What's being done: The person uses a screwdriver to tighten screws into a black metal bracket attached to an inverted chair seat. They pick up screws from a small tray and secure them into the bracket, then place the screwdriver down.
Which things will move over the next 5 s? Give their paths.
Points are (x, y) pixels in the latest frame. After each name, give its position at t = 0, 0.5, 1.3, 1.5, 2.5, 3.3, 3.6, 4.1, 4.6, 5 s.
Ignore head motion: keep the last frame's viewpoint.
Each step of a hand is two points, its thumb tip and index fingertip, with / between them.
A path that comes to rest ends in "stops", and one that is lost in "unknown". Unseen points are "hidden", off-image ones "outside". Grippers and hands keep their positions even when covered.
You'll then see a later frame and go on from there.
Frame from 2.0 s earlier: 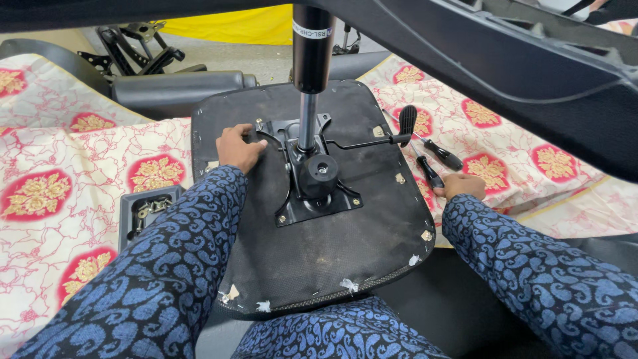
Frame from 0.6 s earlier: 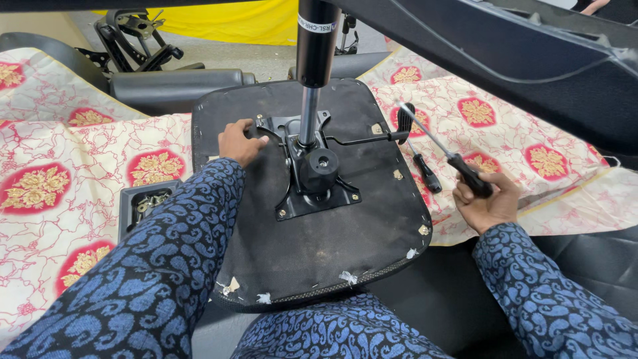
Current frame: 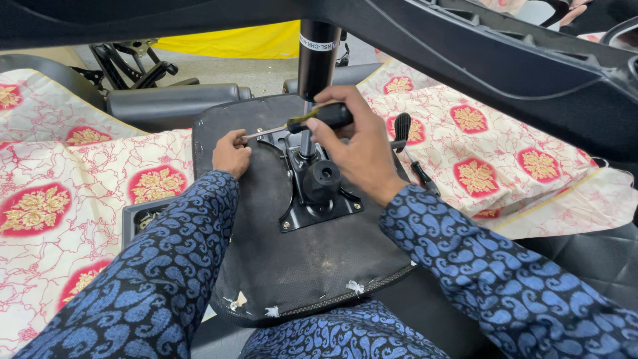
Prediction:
black-handled screwdriver: (299, 123) (255, 95) (257, 84) (259, 85) (275, 92) (269, 94) (266, 91) stops
left hand: (247, 149)/(242, 131) (255, 141)/(253, 130) (259, 125)/(250, 126) (262, 124)/(254, 123) (263, 133)/(246, 119) (268, 133)/(261, 125) stops
right hand: (312, 123)/(319, 97) (245, 72)/(255, 41) (255, 21)/(260, 17) (259, 16)/(262, 17) (259, 16)/(265, 7) (264, 23)/(278, 8) (261, 23)/(275, 7) (260, 35)/(273, 12) (255, 35)/(271, 14) (256, 35)/(267, 13)

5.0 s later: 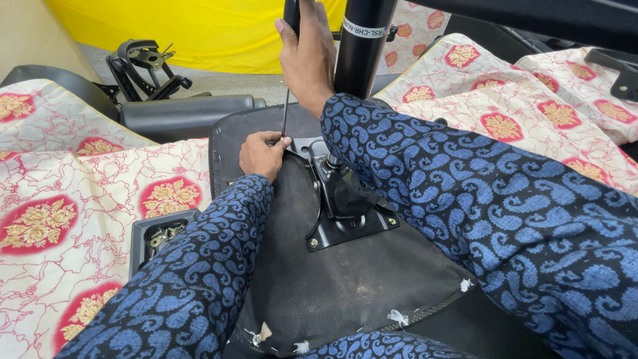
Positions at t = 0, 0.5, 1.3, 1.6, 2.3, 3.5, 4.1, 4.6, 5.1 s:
black-handled screwdriver: (287, 92) (286, 91) (283, 86) (284, 86) (283, 86) (276, 70) stops
right hand: (280, 23)/outside (275, 25)/outside (273, 27)/outside (274, 25)/outside (273, 25)/outside (261, 22)/outside (269, 16)/outside (270, 17)/outside (267, 24)/(272, 13)

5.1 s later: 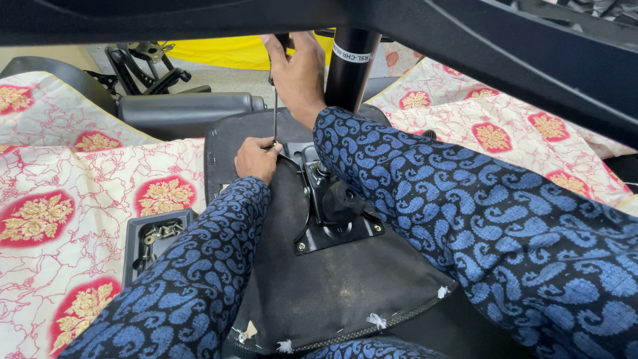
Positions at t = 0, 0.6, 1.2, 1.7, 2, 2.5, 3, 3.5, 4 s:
black-handled screwdriver: (273, 82) (271, 78) (277, 95) (277, 99) stops
left hand: (279, 145)/(271, 139) (285, 163)/(274, 142) (291, 170)/(271, 141) (293, 179)/(268, 140) (292, 182)/(266, 141) (290, 184)/(269, 142) (286, 191)/(268, 142) stops
right hand: (265, 38)/(271, 27) (268, 31)/(272, 41) (269, 29)/(275, 26) (273, 25)/(277, 24) (263, 30)/(273, 17) (264, 29)/(276, 23) (270, 35)/(277, 40) (271, 38)/(277, 44) (272, 38)/(277, 38)

